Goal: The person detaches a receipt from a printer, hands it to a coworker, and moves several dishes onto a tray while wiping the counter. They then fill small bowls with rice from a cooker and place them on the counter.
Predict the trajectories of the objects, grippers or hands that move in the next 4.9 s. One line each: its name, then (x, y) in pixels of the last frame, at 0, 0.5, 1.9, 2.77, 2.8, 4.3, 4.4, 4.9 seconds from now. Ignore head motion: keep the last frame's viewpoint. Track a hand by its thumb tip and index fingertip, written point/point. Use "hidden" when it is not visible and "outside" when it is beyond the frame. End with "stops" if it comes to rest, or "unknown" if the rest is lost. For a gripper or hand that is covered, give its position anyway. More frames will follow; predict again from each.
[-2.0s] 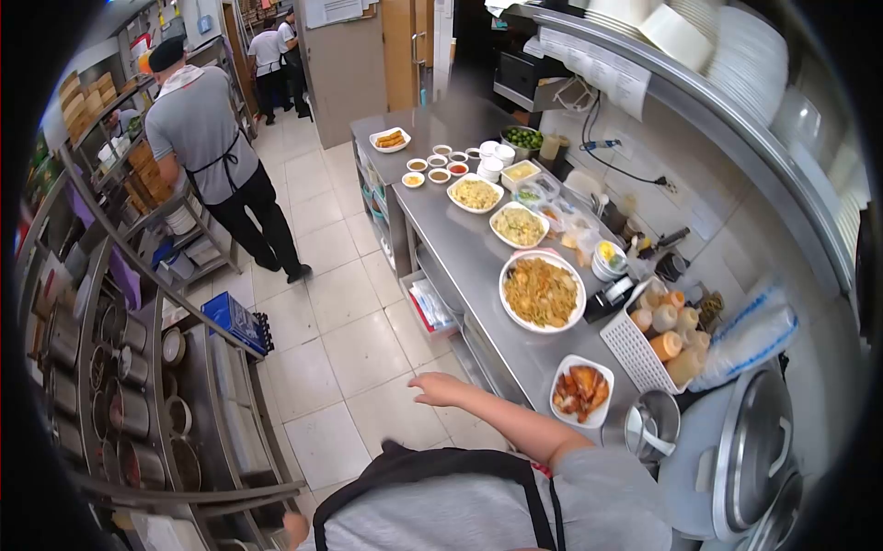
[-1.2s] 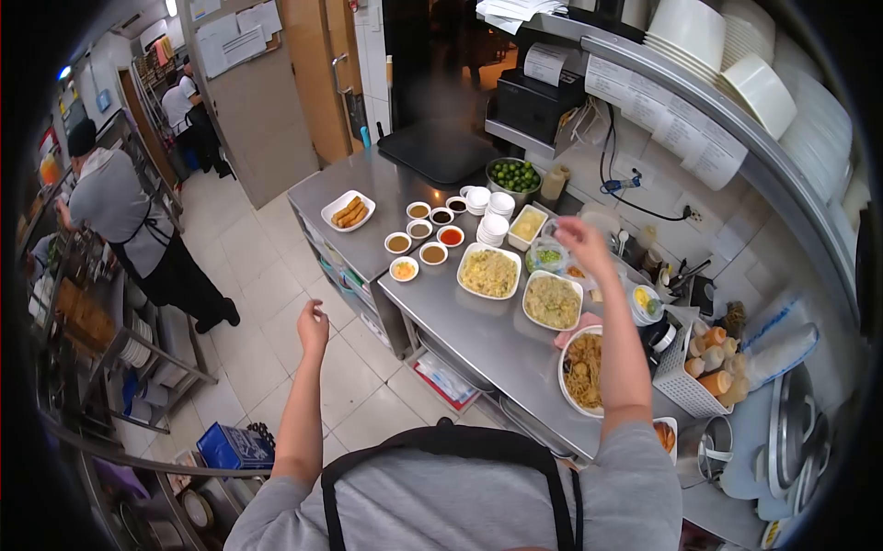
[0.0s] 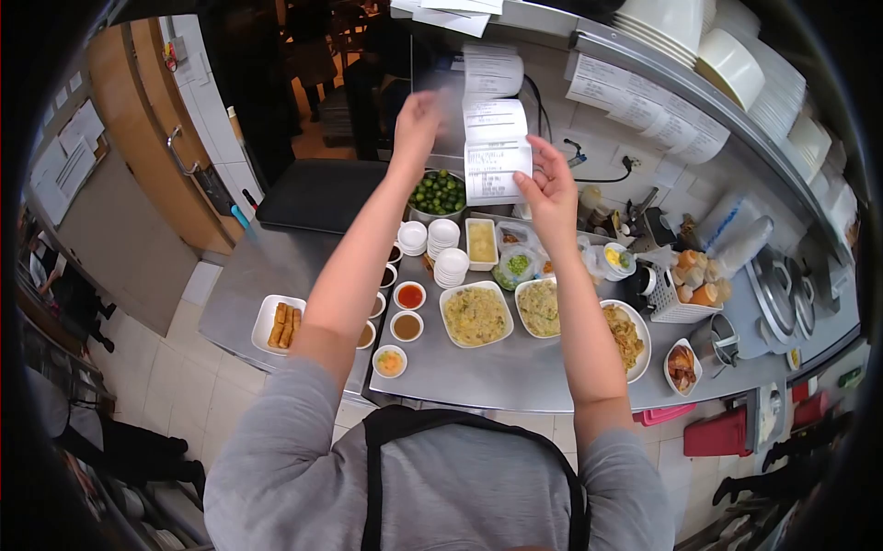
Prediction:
white printed order receipts: (495, 149) (517, 154) (571, 343) (608, 290) (611, 288) (607, 235) (605, 217) (582, 244)
white order slip: hidden hidden (586, 267) (664, 204) (697, 188) (740, 165) (740, 165) hidden
white order slip: hidden hidden hidden (558, 326) (561, 326) (557, 269) (548, 269) (734, 185)
left hand: (442, 89)/(441, 94) (487, 63)/(473, 50) (543, 243)/(552, 237) (589, 278)/(588, 272) (589, 275)/(588, 269) (575, 214)/(573, 213) (560, 191)/(560, 191) (539, 227)/(538, 222)
right hand: (520, 170)/(532, 135) (545, 204)/(549, 170) (593, 299)/(594, 283) (685, 219)/(683, 212) (713, 213)/(712, 205) (571, 265)/(593, 236) (572, 271)/(593, 245) (749, 181)/(750, 172)

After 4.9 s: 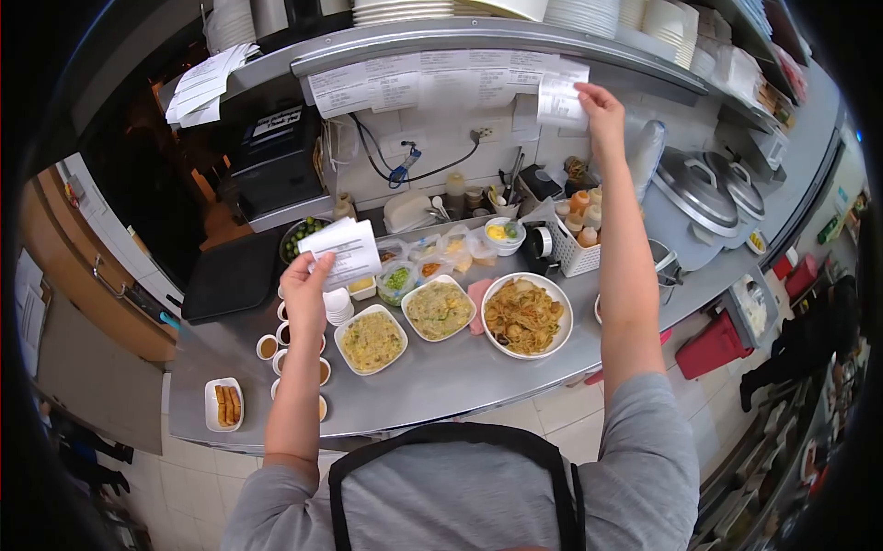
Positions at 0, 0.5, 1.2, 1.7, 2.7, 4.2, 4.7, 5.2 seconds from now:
white printed order receipts: (345, 253) (480, 263) (682, 425) (754, 536) hidden hidden hidden outside
white order slip: hidden hidden (666, 400) (769, 506) hidden hidden hidden hidden
left hand: (329, 250)/(331, 245) (466, 257)/(468, 253) (678, 399)/(686, 367) (772, 501)/(786, 487) unknown
right hand: (577, 90)/(576, 80) (537, 236)/(538, 221) (691, 432)/(688, 430) (755, 543)/(752, 540) unknown

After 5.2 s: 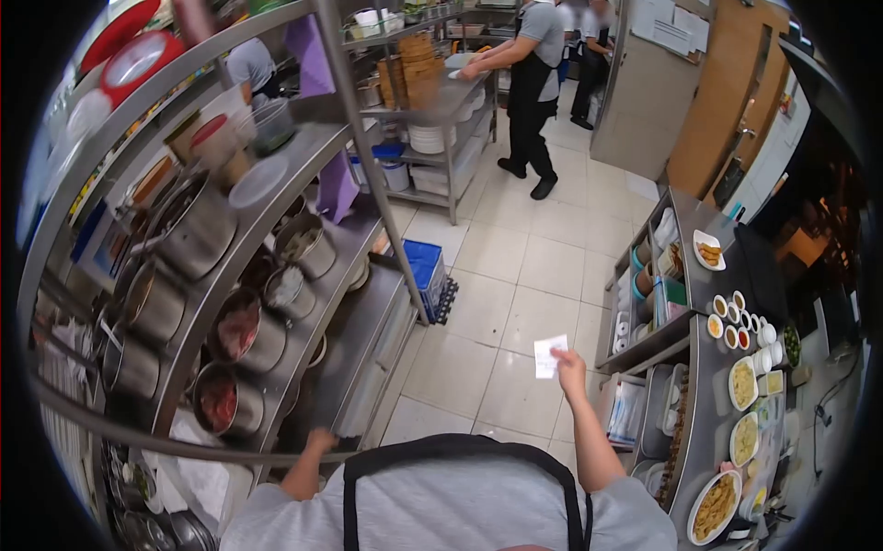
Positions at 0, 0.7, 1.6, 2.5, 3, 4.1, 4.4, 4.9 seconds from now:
white printed order receipts: (550, 357) (570, 196) (462, 45) hidden hidden hidden hidden hidden
left hand: (335, 433)/(328, 429) (464, 218)/(460, 215) (422, 197)/(415, 201) (501, 195)/(505, 202) (502, 148)/(500, 155) (694, 229)/(692, 234) (703, 236)/(699, 244) (698, 241)/(702, 246)
right hand: (559, 359)/(551, 346) (576, 199)/(572, 192) (469, 44)/(464, 42) (452, 49)/(449, 48) (434, 56)/(428, 56) (471, 206)/(464, 215) (598, 290)/(599, 307) (715, 410)/(716, 419)

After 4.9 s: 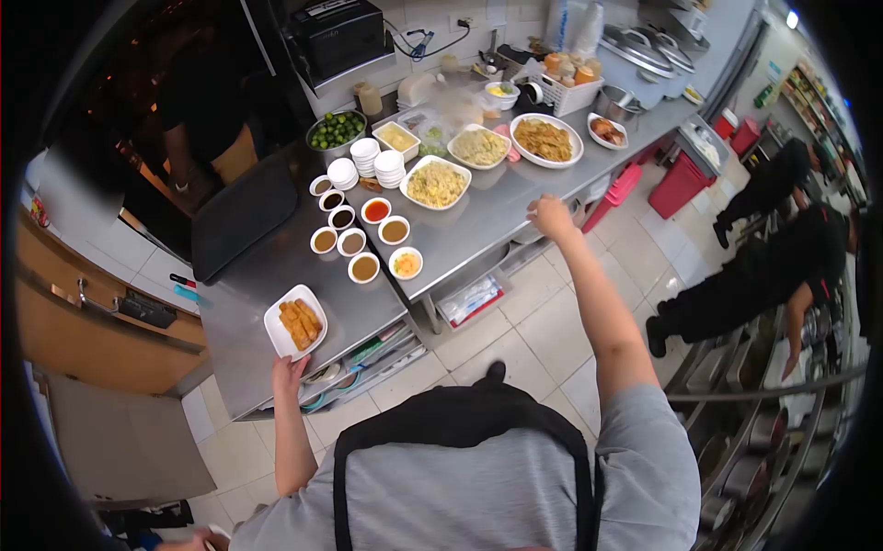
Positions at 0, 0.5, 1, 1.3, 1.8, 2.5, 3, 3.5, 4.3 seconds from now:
white dish of spring rolls: (297, 322) (295, 325) (296, 317) (299, 310) (384, 228) (524, 223) (529, 218) (479, 238) (473, 239)
pink cloth: (512, 153) (512, 153) (501, 90) (534, 77) (420, 282) (488, 183) (486, 180) (487, 217) (525, 177)
left hand: (290, 353)/(287, 341) (292, 361)/(284, 360) (297, 352)/(287, 344) (304, 343)/(295, 335) (379, 266)/(372, 254) (489, 247)/(490, 232) (495, 239)/(494, 222) (455, 267)/(450, 252) (459, 266)/(455, 253)
right hand: (528, 213)/(531, 206) (497, 124)/(500, 115) (518, 80)/(514, 75) (560, 69)/(544, 60) (440, 241)/(415, 245) (493, 177)/(476, 176) (488, 169)/(480, 181) (490, 207)/(472, 202) (539, 186)/(539, 170)

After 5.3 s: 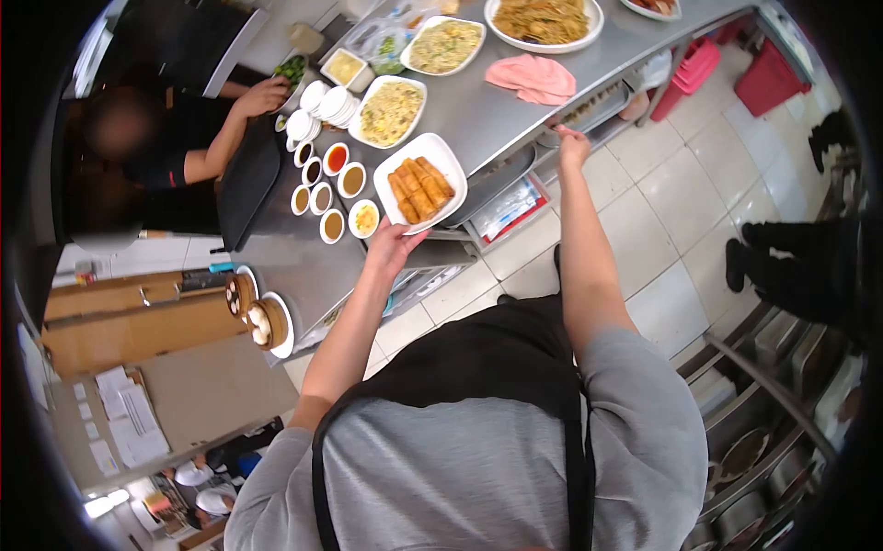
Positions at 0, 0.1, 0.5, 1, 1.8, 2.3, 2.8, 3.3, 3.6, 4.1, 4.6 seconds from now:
white dish of spring rolls: (421, 185) (420, 185) (412, 188) (407, 189) (228, 224) (228, 216) stops
white dish of fried rice: (389, 112) (389, 112) (389, 112) (389, 112) (389, 116) (263, 183) (249, 182) stops
bamboo steamer of siomai on plate: (239, 292) (239, 292) (239, 292) (239, 292) (239, 292) (239, 292) (239, 292) (239, 297) (240, 296) (262, 318) (262, 317)
bamboo steamer of white dumplings on plate: (268, 324) (268, 324) (268, 324) (268, 324) (268, 324) (268, 324) (268, 324) (272, 324) (279, 308) (286, 270) (286, 270)
squeeze bottle of oil: (305, 39) (305, 39) (305, 39) (305, 39) (305, 39) (305, 39) (305, 39) (305, 39) (305, 39) (305, 39) (323, 30)
brown-handled serving utensil: (552, 129) (557, 128) (524, 127) (444, 147) (223, 203) stops
left hand: (407, 222)/(405, 202) (406, 223)/(405, 202) (401, 223)/(403, 205) (397, 223)/(396, 200) (235, 234)/(236, 231) (234, 217)/(235, 222) (195, 310)/(196, 306) (244, 320)/(241, 318) (247, 317)/(240, 311) (267, 340)/(262, 331) (283, 364)/(277, 363)
right hand: (558, 122)/(561, 128) (559, 121)/(565, 129) (533, 118)/(544, 122) (436, 120)/(455, 119) (417, 110)/(418, 106) (270, 170)/(274, 164) (253, 177)/(255, 175) (268, 296)/(260, 291) (277, 287)/(265, 275) (291, 234)/(282, 234) (298, 43)/(306, 22)

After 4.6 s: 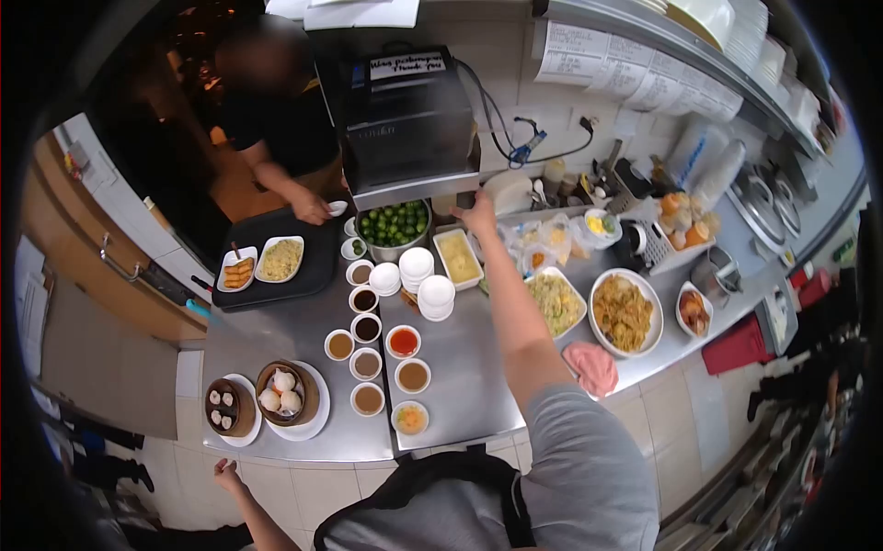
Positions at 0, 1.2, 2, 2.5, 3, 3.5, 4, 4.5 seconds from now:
squeeze bottle of oil: (465, 202) (320, 363) (254, 389) (265, 364) (339, 338) (468, 189) (446, 199) (446, 199)
left hand: (231, 461)/(223, 455) (297, 502)/(298, 498) (297, 527)/(300, 525) outside (303, 494)/(304, 488) (331, 504)/(332, 500) (333, 507)/(332, 504) (342, 465)/(343, 465)
right hand: (447, 207)/(464, 188) (332, 388)/(309, 350) (257, 404)/(242, 381) (236, 397)/(230, 384) (334, 371)/(336, 308) (456, 194)/(481, 174) (462, 221)/(468, 211) (567, 377)/(571, 371)

